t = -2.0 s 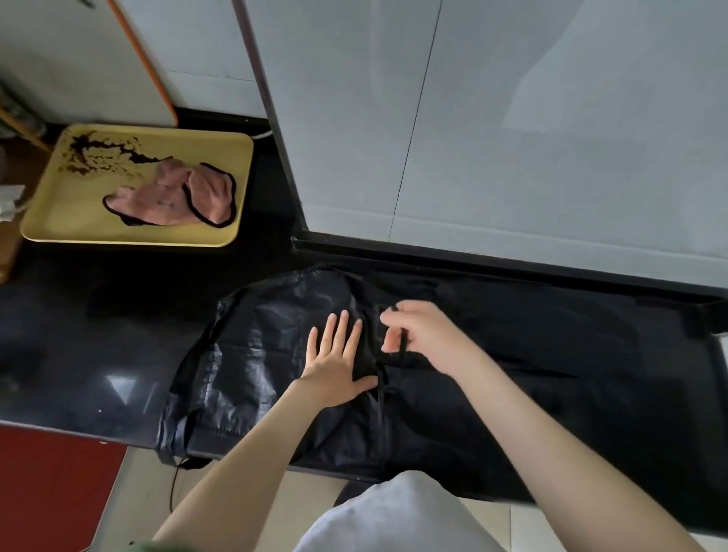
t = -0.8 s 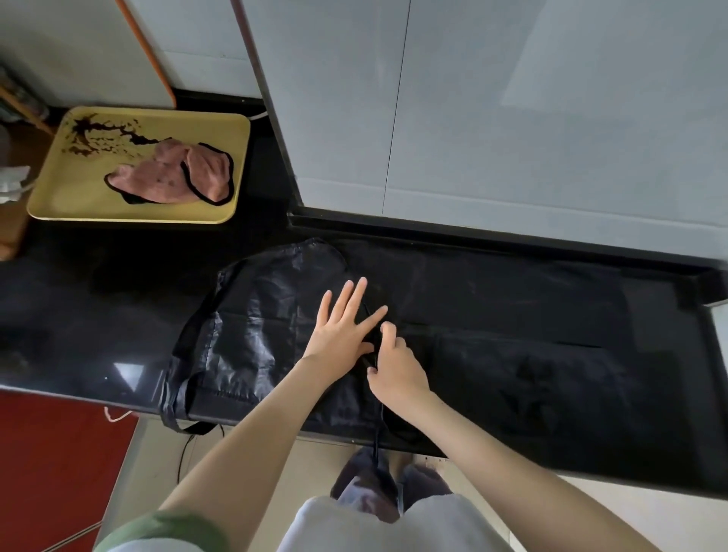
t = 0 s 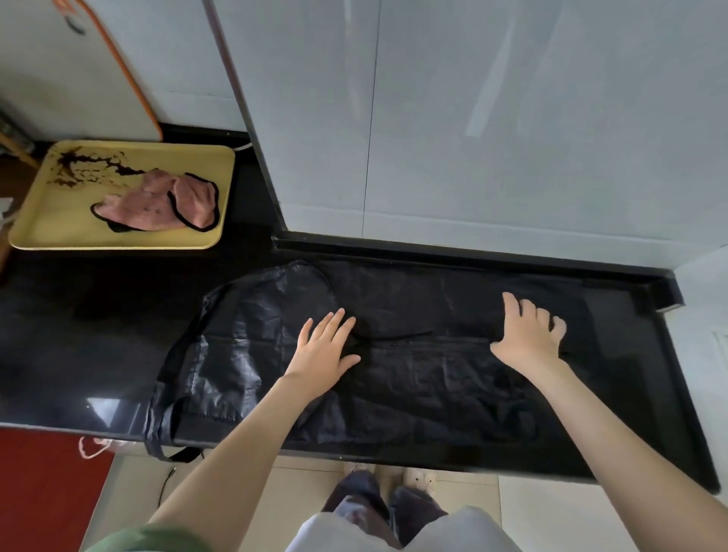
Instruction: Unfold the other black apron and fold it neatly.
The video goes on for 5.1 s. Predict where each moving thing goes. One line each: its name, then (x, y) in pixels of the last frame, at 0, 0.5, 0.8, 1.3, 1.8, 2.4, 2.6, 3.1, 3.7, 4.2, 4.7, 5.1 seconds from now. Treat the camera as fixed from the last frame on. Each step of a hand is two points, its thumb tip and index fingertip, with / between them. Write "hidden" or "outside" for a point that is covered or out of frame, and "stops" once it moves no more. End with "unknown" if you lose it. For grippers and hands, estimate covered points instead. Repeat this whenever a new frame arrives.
black apron with gold print: (387, 355) (383, 344) (361, 349) (351, 352) (402, 351) (427, 359) (412, 368) (412, 343) (419, 335) (437, 351) (431, 355) (397, 354)
left hand: (356, 350)/(349, 311) (181, 376)/(146, 382) (143, 361)/(152, 381) (206, 312)/(229, 297) (215, 323)/(215, 338) (267, 328)/(271, 310) (246, 323)/(253, 324) (287, 333)/(289, 343) (265, 341)/(272, 364) (292, 395)/(276, 416) (269, 382)/(270, 399) (276, 332)/(278, 344)
right hand: (497, 344)/(509, 294) (293, 356)/(282, 329) (266, 367)/(260, 338) (210, 284)/(194, 292) (333, 250)/(317, 249) (438, 309)/(454, 290) (361, 314)/(360, 301) (305, 277)/(316, 283) (311, 363)/(306, 373) (340, 379)/(353, 372) (343, 317)/(364, 318) (284, 273)/(298, 280)

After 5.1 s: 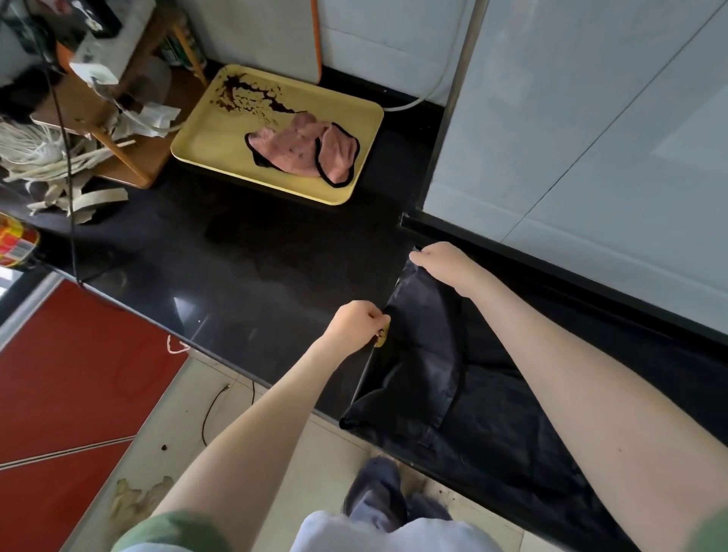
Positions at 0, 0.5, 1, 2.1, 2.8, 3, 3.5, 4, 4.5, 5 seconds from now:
black apron with gold print: (512, 387) (519, 375) (543, 394) (537, 408) (536, 395) (531, 391) (541, 361) (546, 358) (539, 373) (526, 373)
left hand: (385, 312)/(381, 325) (386, 328)/(367, 345) (360, 394)/(353, 393) (444, 328)/(453, 296) (464, 297)/(470, 251) (460, 299)/(462, 267) (451, 276)/(466, 263) (443, 327)/(475, 317) (514, 355)/(521, 316) (505, 367)/(506, 327)
right hand: (413, 256)/(427, 270) (430, 249)/(440, 226) (383, 403)/(381, 350) (567, 379)/(585, 360) (609, 350)/(614, 328) (589, 340)/(594, 304) (630, 326)/(633, 319) (621, 399)/(592, 344) (580, 432)/(572, 376) (546, 402)/(543, 368)

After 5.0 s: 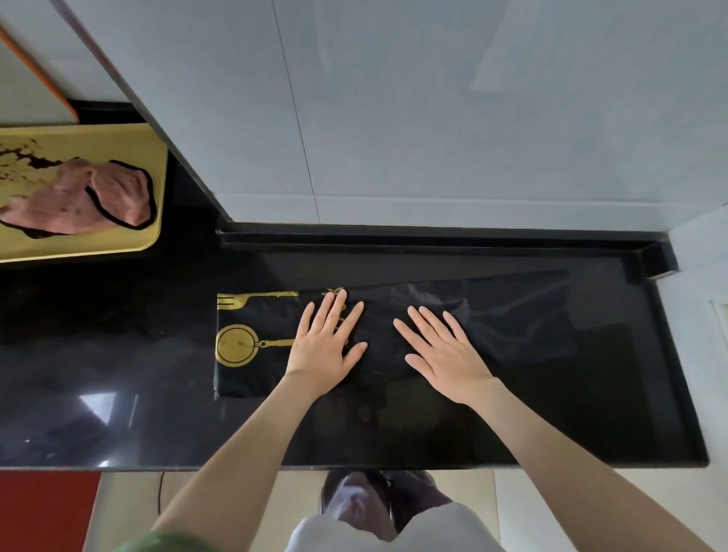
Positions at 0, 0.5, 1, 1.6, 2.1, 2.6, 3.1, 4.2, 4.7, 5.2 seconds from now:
black apron with gold print: (387, 333) (394, 330) (399, 329) (394, 332) (397, 316) (395, 308) (402, 309) (419, 321) (405, 316) (400, 320)
left hand: (364, 338)/(356, 300) (360, 340)/(350, 299) (373, 305)/(368, 300) (361, 301)/(361, 298) (385, 270)/(372, 269) (376, 240)/(362, 238) (377, 242)/(363, 241) (418, 305)/(379, 278) (390, 316)/(380, 276) (378, 327)/(366, 290)
right hand: (410, 352)/(403, 321) (490, 336)/(509, 303) (436, 395)/(418, 377) (432, 324)/(439, 331) (438, 284)/(437, 271) (424, 296)/(453, 267) (458, 302)/(457, 291) (364, 363)/(383, 339) (428, 340)/(431, 357) (532, 302)/(535, 303)

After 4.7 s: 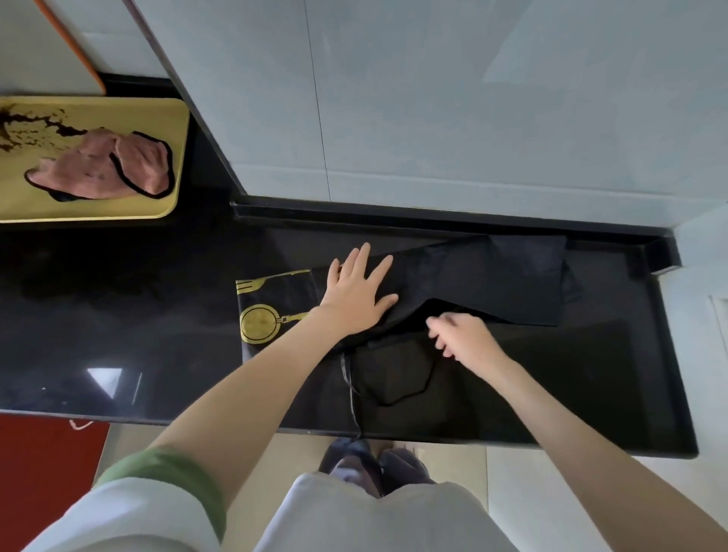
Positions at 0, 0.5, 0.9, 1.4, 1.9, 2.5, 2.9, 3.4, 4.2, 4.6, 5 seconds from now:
black apron with gold print: (409, 294) (404, 299) (421, 294) (405, 313) (390, 314) (398, 318) (395, 314) (388, 311) (394, 320) (402, 314) (417, 313)
left hand: (395, 292)/(388, 254) (383, 303)/(373, 268) (423, 297)/(415, 259) (421, 316)/(418, 279) (462, 318)/(459, 285) (385, 309)/(378, 277) (252, 300)/(211, 295) (256, 308)/(245, 304) (301, 309)/(298, 277) (336, 347)/(317, 282) (316, 319)/(323, 275)
right hand: (430, 318)/(432, 335) (535, 288)/(539, 290) (536, 275)/(561, 250) (530, 311)/(563, 316) (532, 304)/(546, 279) (488, 321)/(496, 292) (424, 305)/(426, 277) (270, 315)/(277, 286) (309, 303)/(312, 318) (350, 288)/(341, 290) (355, 292)/(361, 285)

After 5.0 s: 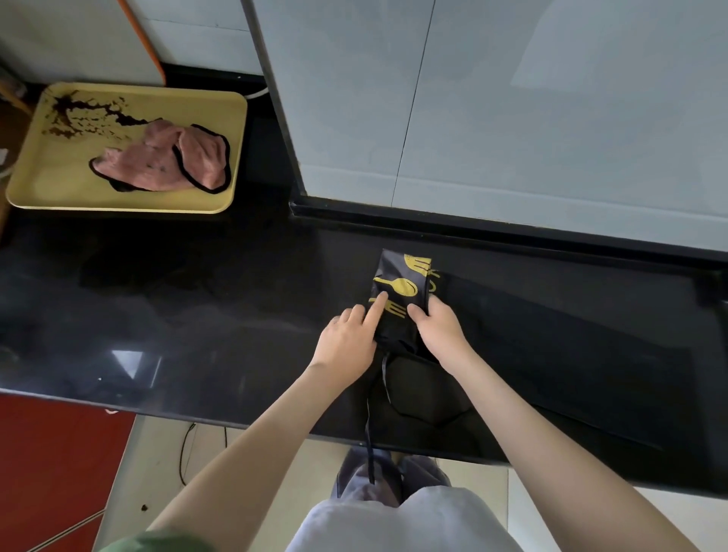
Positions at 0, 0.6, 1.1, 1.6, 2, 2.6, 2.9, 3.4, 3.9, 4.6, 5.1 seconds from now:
black apron with gold print: (478, 330) (486, 333) (484, 324) (486, 324) (480, 319) (470, 324) (471, 318) (482, 333) (484, 330) (495, 341) (492, 326)
left hand: (371, 329)/(381, 284) (402, 351)/(414, 324) (415, 336)/(402, 297) (385, 277)/(396, 280) (418, 283)/(412, 276) (443, 310)/(439, 320) (439, 298)/(439, 306) (446, 306)/(422, 290) (470, 308)/(471, 286) (504, 314)/(498, 318) (484, 299)/(486, 292)
right hand: (411, 303)/(414, 295) (417, 287)/(427, 299) (392, 302)/(400, 274) (418, 288)/(416, 269) (454, 283)/(436, 285) (460, 297)/(469, 278) (450, 307)/(461, 286) (479, 312)/(479, 314) (478, 321)/(503, 307) (504, 310)/(496, 307) (484, 296)/(489, 284)

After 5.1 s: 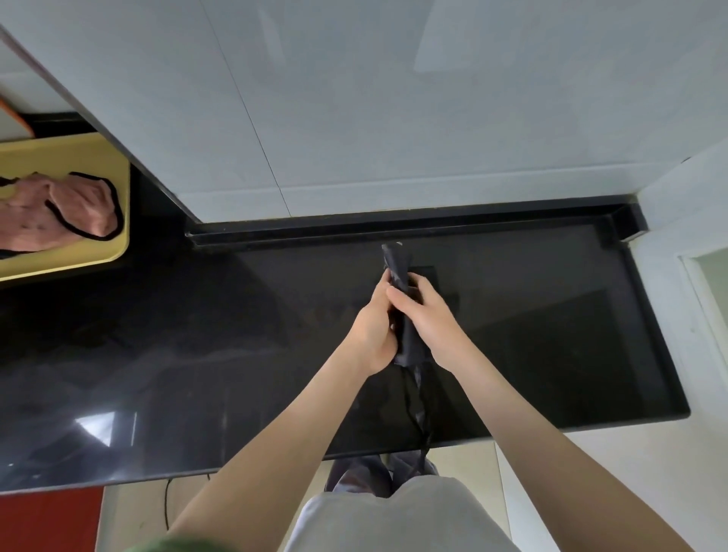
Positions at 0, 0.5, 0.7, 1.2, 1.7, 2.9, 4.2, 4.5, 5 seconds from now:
black apron with gold print: (406, 313) (396, 300) (390, 302) (397, 305) (392, 265) (385, 298) (409, 307) (436, 303) (445, 317)
left hand: (391, 289)/(398, 281) (390, 288)/(399, 281) (381, 260)/(395, 271) (399, 264)/(394, 258) (393, 261)/(411, 247) (371, 285)/(362, 280) (399, 300)/(395, 287) (422, 303)/(414, 263) (433, 310)/(416, 303)
right hand: (388, 287)/(396, 273) (400, 275)/(413, 257) (388, 294)/(387, 278) (399, 243)/(391, 229) (403, 272)/(390, 224) (393, 285)/(394, 293) (411, 284)/(411, 289) (436, 252)/(421, 271) (432, 210)/(406, 220)

